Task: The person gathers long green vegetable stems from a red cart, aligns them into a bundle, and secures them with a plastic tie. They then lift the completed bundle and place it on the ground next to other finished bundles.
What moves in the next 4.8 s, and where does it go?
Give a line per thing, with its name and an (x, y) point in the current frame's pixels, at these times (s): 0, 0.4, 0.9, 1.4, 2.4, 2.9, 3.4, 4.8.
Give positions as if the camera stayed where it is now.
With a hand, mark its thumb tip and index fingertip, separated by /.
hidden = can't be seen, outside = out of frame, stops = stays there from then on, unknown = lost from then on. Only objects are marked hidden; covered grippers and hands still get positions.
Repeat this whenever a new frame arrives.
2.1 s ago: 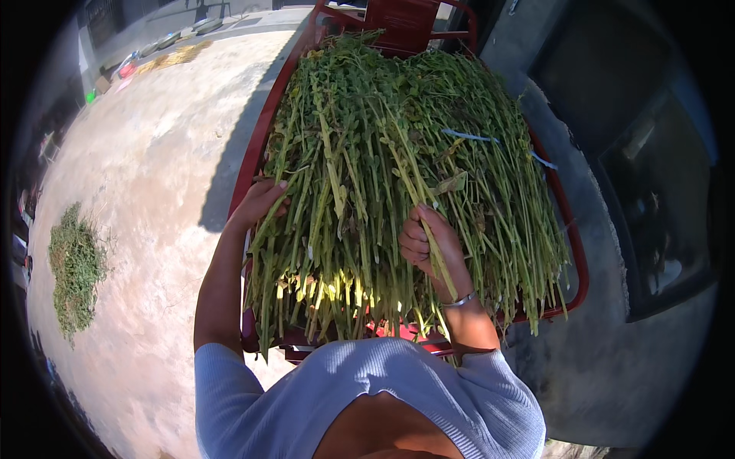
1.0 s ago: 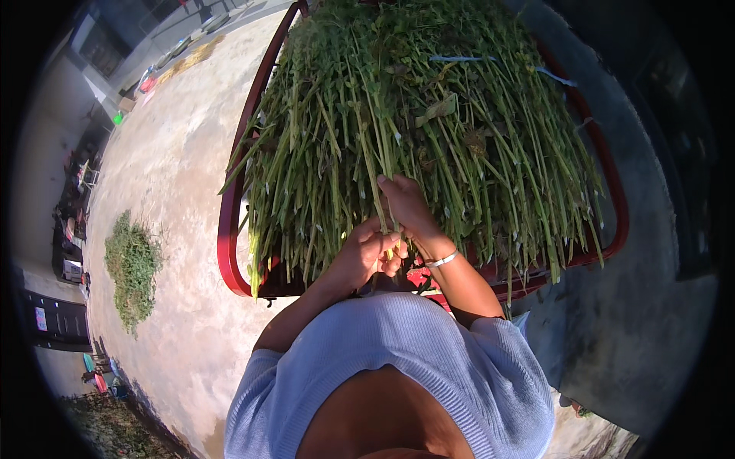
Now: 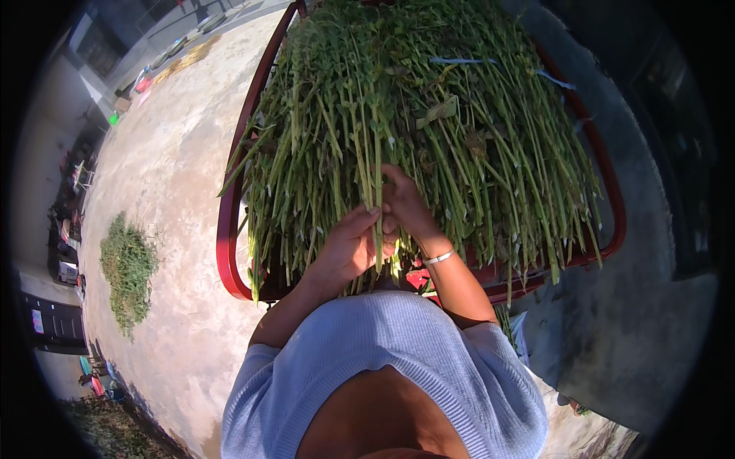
bunch of long green stems: (370, 138) (347, 131) (335, 114) (344, 117) (331, 110) (334, 119) (345, 130) (360, 136)
left hand: (376, 208)/(390, 208) (336, 208)/(345, 216) (316, 203)/(319, 217) (327, 203)/(332, 218) (321, 195)/(325, 207) (328, 199)/(337, 214) (356, 205)/(356, 228) (367, 209)/(381, 209)
right hand: (382, 191)/(374, 185) (400, 214)/(402, 212) (354, 104)/(361, 93) (395, 150)/(401, 152) (380, 121)/(396, 130) (391, 193)/(389, 215) (358, 229)/(370, 232) (383, 235)/(391, 224)

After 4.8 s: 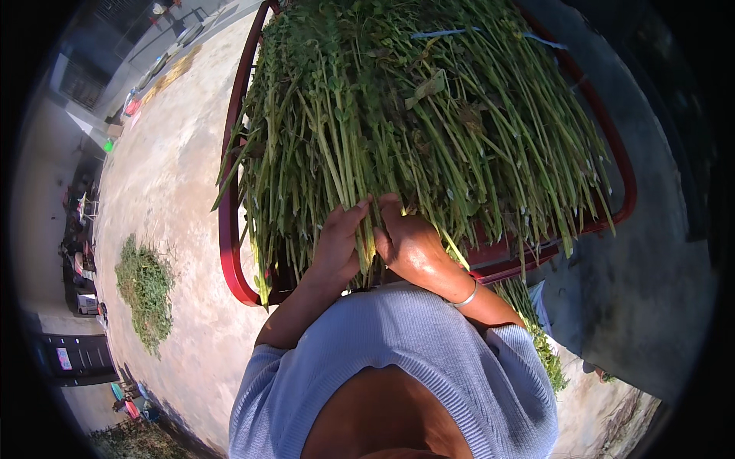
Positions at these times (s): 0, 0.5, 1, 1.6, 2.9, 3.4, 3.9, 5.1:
bunch of long green stems: (342, 126) (329, 126) (354, 133) (355, 100) (405, 91) (453, 136) (455, 137) (460, 138)
handful of yellowed leaves: hidden hidden hidden hidden hidden hidden (383, 67) (364, 48)
left hand: (360, 201)/(375, 199) (334, 196)/(347, 191) (375, 200)/(391, 210) (435, 205)/(432, 198) (464, 206)/(470, 197) (400, 86)/(362, 58) (378, 77)/(378, 80) (347, 69)/(345, 66)
right hand: (381, 226)/(388, 214) (398, 211)/(405, 209) (384, 249)/(396, 234) (378, 162)/(393, 144) (516, 195)/(514, 134) (580, 283)/(579, 238) (586, 273)/(582, 234) (590, 279)/(589, 235)

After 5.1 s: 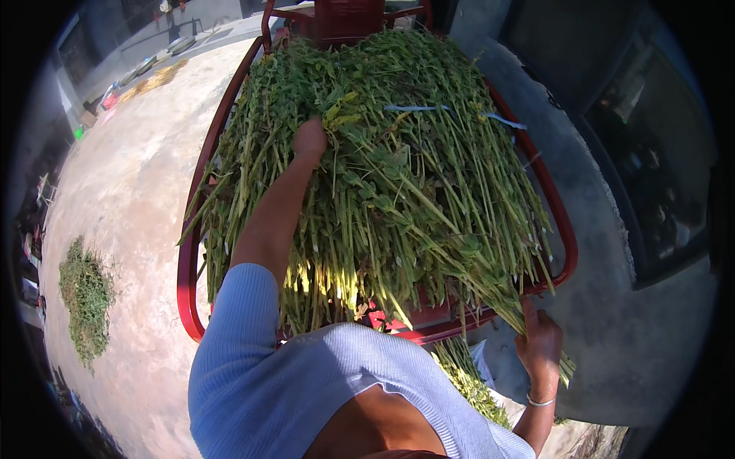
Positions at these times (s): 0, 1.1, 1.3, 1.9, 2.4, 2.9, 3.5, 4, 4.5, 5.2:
bunch of long green stems: (413, 212) (410, 219) (402, 213) (405, 221) (414, 219) (408, 224) (408, 233) (405, 233) (408, 232) (414, 231)
handful of yellowed leaves: (339, 112) (336, 115) (314, 104) (357, 130) (350, 135) (294, 77) (356, 158) (302, 141) (349, 131) (379, 149)
left hand: (319, 130)/(317, 126) (307, 116)/(310, 113) (288, 104)/(288, 105) (341, 149)/(335, 140) (326, 134)/(332, 127) (302, 97)/(294, 97) (344, 183)/(331, 168) (310, 136)/(310, 138) (349, 152)/(337, 149) (362, 167)/(355, 162)
right hand: (528, 335)/(526, 298) (519, 352)/(522, 322) (518, 353)/(521, 323) (516, 355)/(520, 325) (512, 354)/(517, 323) (506, 357)/(513, 325) (507, 355)/(511, 331) (506, 359)/(511, 347) (506, 356)/(511, 344) (510, 354)/(514, 343)

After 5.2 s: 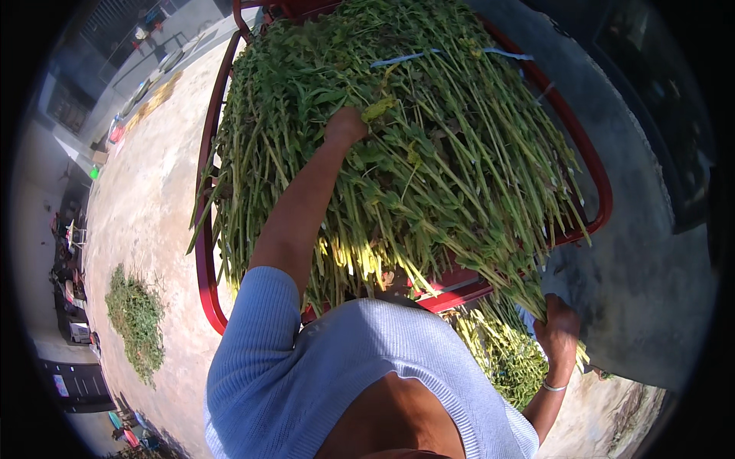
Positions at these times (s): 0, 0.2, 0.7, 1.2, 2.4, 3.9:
bunch of long green stems: (425, 189) (422, 189) (435, 205) (432, 202) (426, 187) (446, 203)
handful of yellowed leaves: (377, 109) (334, 95) (434, 195) (405, 147) (155, 345) hidden
left hand: (363, 131)/(355, 127) (327, 115)/(322, 103) (403, 204)/(408, 180) (406, 182)/(404, 163) (134, 335)/(129, 332) (404, 199)/(393, 198)

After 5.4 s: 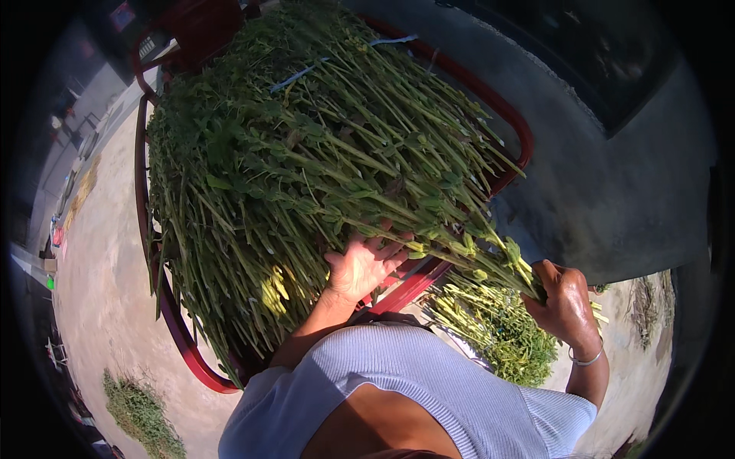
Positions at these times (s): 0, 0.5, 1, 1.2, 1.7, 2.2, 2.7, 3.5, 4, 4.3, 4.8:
bunch of long green stems: (373, 201) (394, 46) (359, 77) (366, 81) (359, 83) (353, 82) stops
small bunch of long green stems: hidden hidden hidden hidden hidden hidden hidden (165, 196) (175, 196) (173, 212) (172, 219)
left hand: (333, 254)/(383, 210) outside (315, 49)/(306, 64) (319, 56)/(307, 65) (324, 61)/(308, 64) (260, 68)/(257, 69) (173, 108)/(176, 107) (191, 237)/(178, 224) (194, 222)/(196, 221) (181, 236)/(192, 231) (191, 242)/(200, 239)
right hand: (530, 296)/(539, 278) (523, 196)/(533, 157) (381, 113)/(392, 91) (380, 116)/(391, 88) (380, 88)/(378, 83) (376, 77)/(386, 79) (427, 91)/(424, 80) (248, 177)/(250, 176) (226, 196)/(236, 183) (229, 198)/(231, 171) (215, 187)/(222, 170)

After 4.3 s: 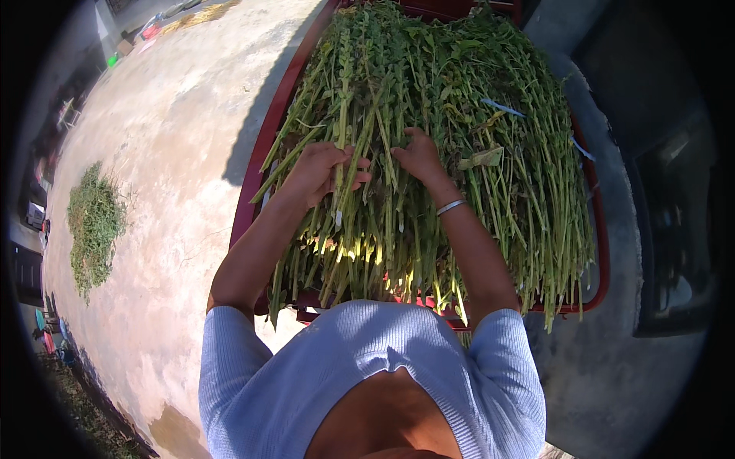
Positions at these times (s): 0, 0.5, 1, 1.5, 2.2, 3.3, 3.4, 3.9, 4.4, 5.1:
small bunch of long green stems: (354, 120) (353, 127) (352, 123) (335, 112) (342, 114) (330, 102) (334, 101) (354, 127) (352, 128) (399, 96)
left hand: (343, 147)/(352, 151) (352, 163)/(363, 169) (356, 168)/(359, 172) (331, 154)/(345, 155) (335, 152)/(339, 161) (312, 140)/(314, 153) (315, 143)/(318, 155) (356, 174)/(359, 174) (359, 174)/(359, 175) (446, 188)/(436, 182)
right hand: (393, 151)/(408, 130) (402, 136)/(411, 126) (358, 151)/(366, 144) (354, 216)/(357, 202) (321, 254)/(340, 246) (347, 233)/(343, 223) (363, 178)/(373, 163) (361, 195)/(368, 200) (368, 181)/(373, 186) (412, 140)/(421, 141)

